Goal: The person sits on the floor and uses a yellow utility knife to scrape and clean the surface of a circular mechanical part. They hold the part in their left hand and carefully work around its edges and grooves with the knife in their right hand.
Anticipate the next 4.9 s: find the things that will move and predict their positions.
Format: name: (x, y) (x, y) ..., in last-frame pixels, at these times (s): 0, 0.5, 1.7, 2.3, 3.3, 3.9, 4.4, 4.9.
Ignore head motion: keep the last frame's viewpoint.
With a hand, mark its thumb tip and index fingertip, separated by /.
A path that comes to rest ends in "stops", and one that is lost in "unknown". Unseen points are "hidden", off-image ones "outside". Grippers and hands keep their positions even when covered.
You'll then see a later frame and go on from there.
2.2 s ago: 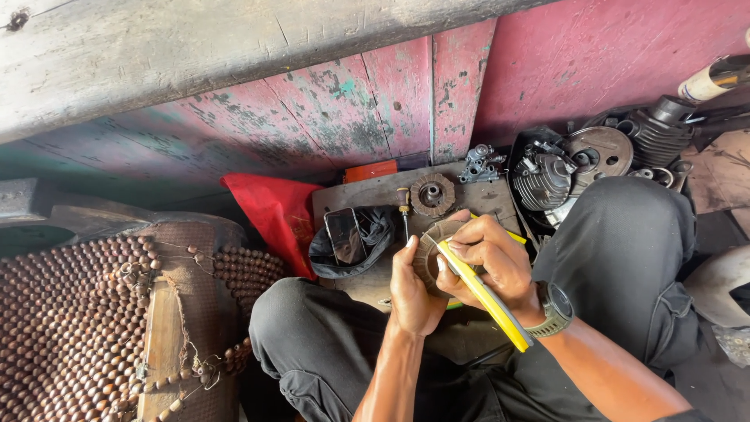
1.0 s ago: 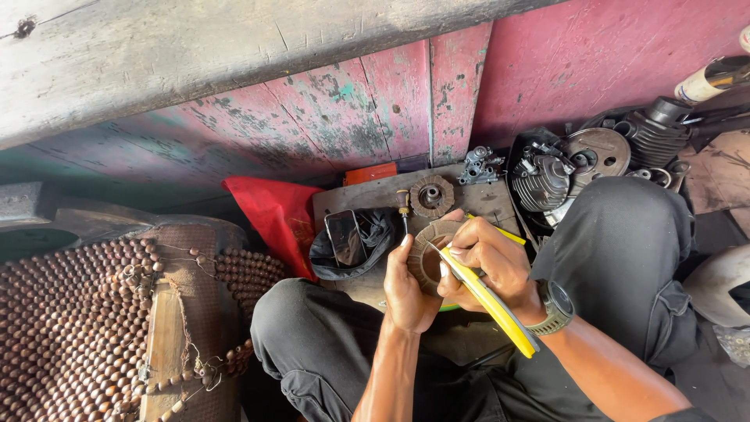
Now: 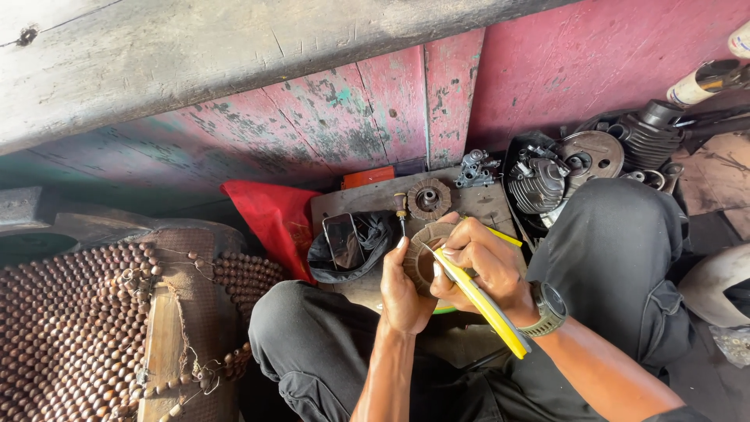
yellow utility knife: (480, 302) (495, 303) (479, 305) (475, 298) (461, 263) (455, 245) (448, 233) (447, 231)
brown grooved clutch ring: (437, 259) (439, 263) (441, 262) (442, 261) (430, 237) (431, 222) stops
left hand: (399, 242)/(440, 224) (403, 240)/(451, 223) (403, 241)/(449, 227) (407, 243)/(452, 220) (401, 217)/(439, 204) (403, 198)/(426, 209) (408, 206)/(428, 202) (406, 203)/(428, 199)
right hand: (434, 258)/(450, 264) (441, 266)/(458, 262) (435, 258)/(451, 263) (435, 251)/(449, 256) (422, 227)/(436, 228) (424, 214)/(439, 212) (419, 205)/(440, 206) (417, 204)/(439, 204)

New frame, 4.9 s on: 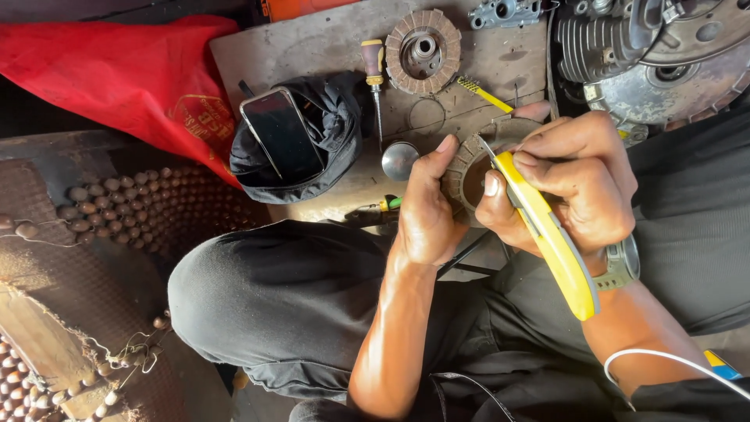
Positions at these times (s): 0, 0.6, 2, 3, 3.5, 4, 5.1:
yellow utility knife: (546, 232) (542, 227) (550, 254) (533, 236) stops
brown grooved clutch ring: (490, 176) (485, 180) (494, 215) (484, 232) stops
left hand: (444, 146)/(486, 142) (440, 157)/(477, 152) (443, 195)/(493, 191) (440, 216)/(469, 204) (440, 218)/(468, 204) stops
right hand: (485, 169)/(530, 172) (481, 173)/(523, 173) (494, 210)/(533, 202) (487, 215)/(519, 221) (479, 211)/(513, 214) stops

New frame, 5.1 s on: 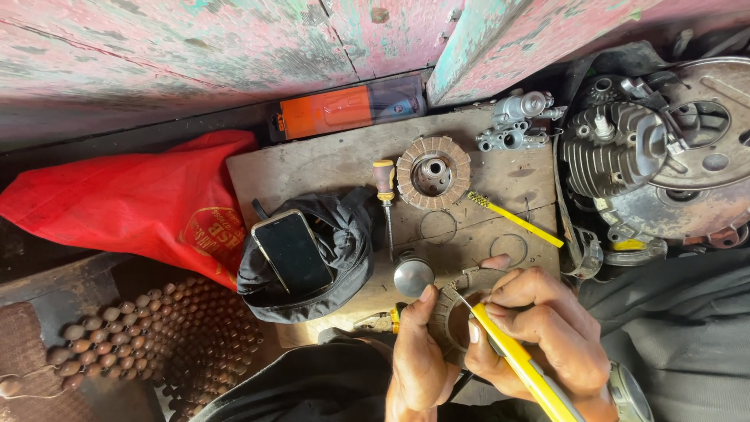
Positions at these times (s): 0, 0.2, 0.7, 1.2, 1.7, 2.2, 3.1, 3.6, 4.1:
yellow utility knife: (524, 362) (526, 359) (526, 358) (527, 360) (529, 365) (530, 360) (564, 313) (571, 294) (579, 297)
brown grooved clutch ring: (473, 316) (474, 316) (474, 316) (473, 317) (474, 318) (476, 319) (473, 309) (478, 297) (479, 303)
left hand: (423, 296)/(455, 283) (426, 295)/(462, 283) (424, 295)/(458, 284) (424, 296)/(458, 285) (425, 298)/(458, 283) (429, 298)/(462, 282) (415, 286)/(451, 272) (339, 254)/(289, 243) (417, 292)/(459, 247)
right hand: (466, 323)/(505, 336) (466, 321)/(505, 333) (465, 320)/(505, 331) (464, 323)/(505, 333) (465, 328)/(512, 342) (467, 321)/(508, 333) (506, 257)/(532, 245) (513, 241)/(537, 237) (513, 244)/(537, 240)

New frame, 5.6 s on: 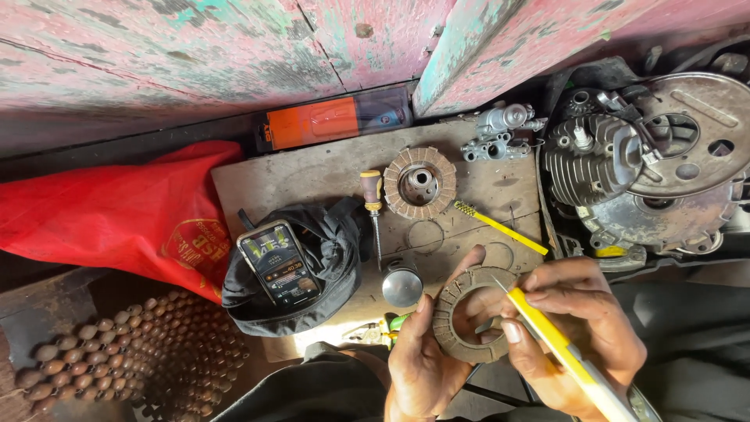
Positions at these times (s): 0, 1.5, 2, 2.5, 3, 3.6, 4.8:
yellow utility knife: (567, 354) (533, 361) (531, 360) (526, 360) (525, 360) (528, 360) (520, 364)
left hand: (429, 301)/(482, 256) (425, 299)/(482, 271) (427, 300)/(486, 272) (431, 304)/(485, 275) (431, 304)/(486, 277) (434, 307)/(488, 276) (429, 304)/(483, 274)
right hand: (505, 325)/(536, 300) (475, 330)/(498, 325) (472, 331)/(503, 327) (472, 329)/(502, 323) (472, 334)/(500, 328) (473, 333)/(504, 328) (470, 342)/(499, 337)

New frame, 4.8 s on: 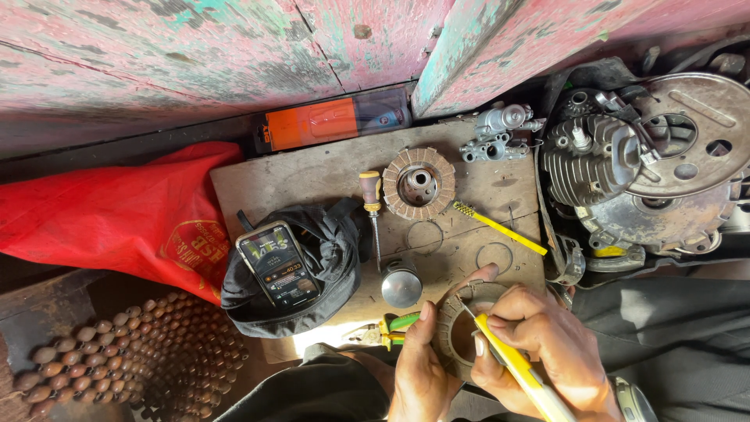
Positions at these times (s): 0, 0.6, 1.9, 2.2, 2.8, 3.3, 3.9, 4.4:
yellow utility knife: (521, 368) (521, 365) (517, 365) (519, 368) (524, 367) (555, 363) (596, 340) (609, 329)
brown grooved clutch ring: (478, 329) (479, 330) (478, 331) (476, 331) (478, 330) (480, 326) (502, 329) (509, 334)
left hand: (429, 306)/(483, 276) (434, 308)/(487, 277) (431, 308)/(488, 281) (427, 305)/(489, 281) (421, 301)/(489, 279) (419, 296)/(484, 268) (447, 302)/(492, 281) (465, 305)/(507, 284)
right hand: (470, 346)/(500, 340) (470, 341)/(502, 341) (469, 338)/(500, 341) (468, 342)/(499, 348) (473, 350)/(500, 342) (493, 351)/(527, 330) (521, 311)/(554, 286) (536, 289)/(573, 270)

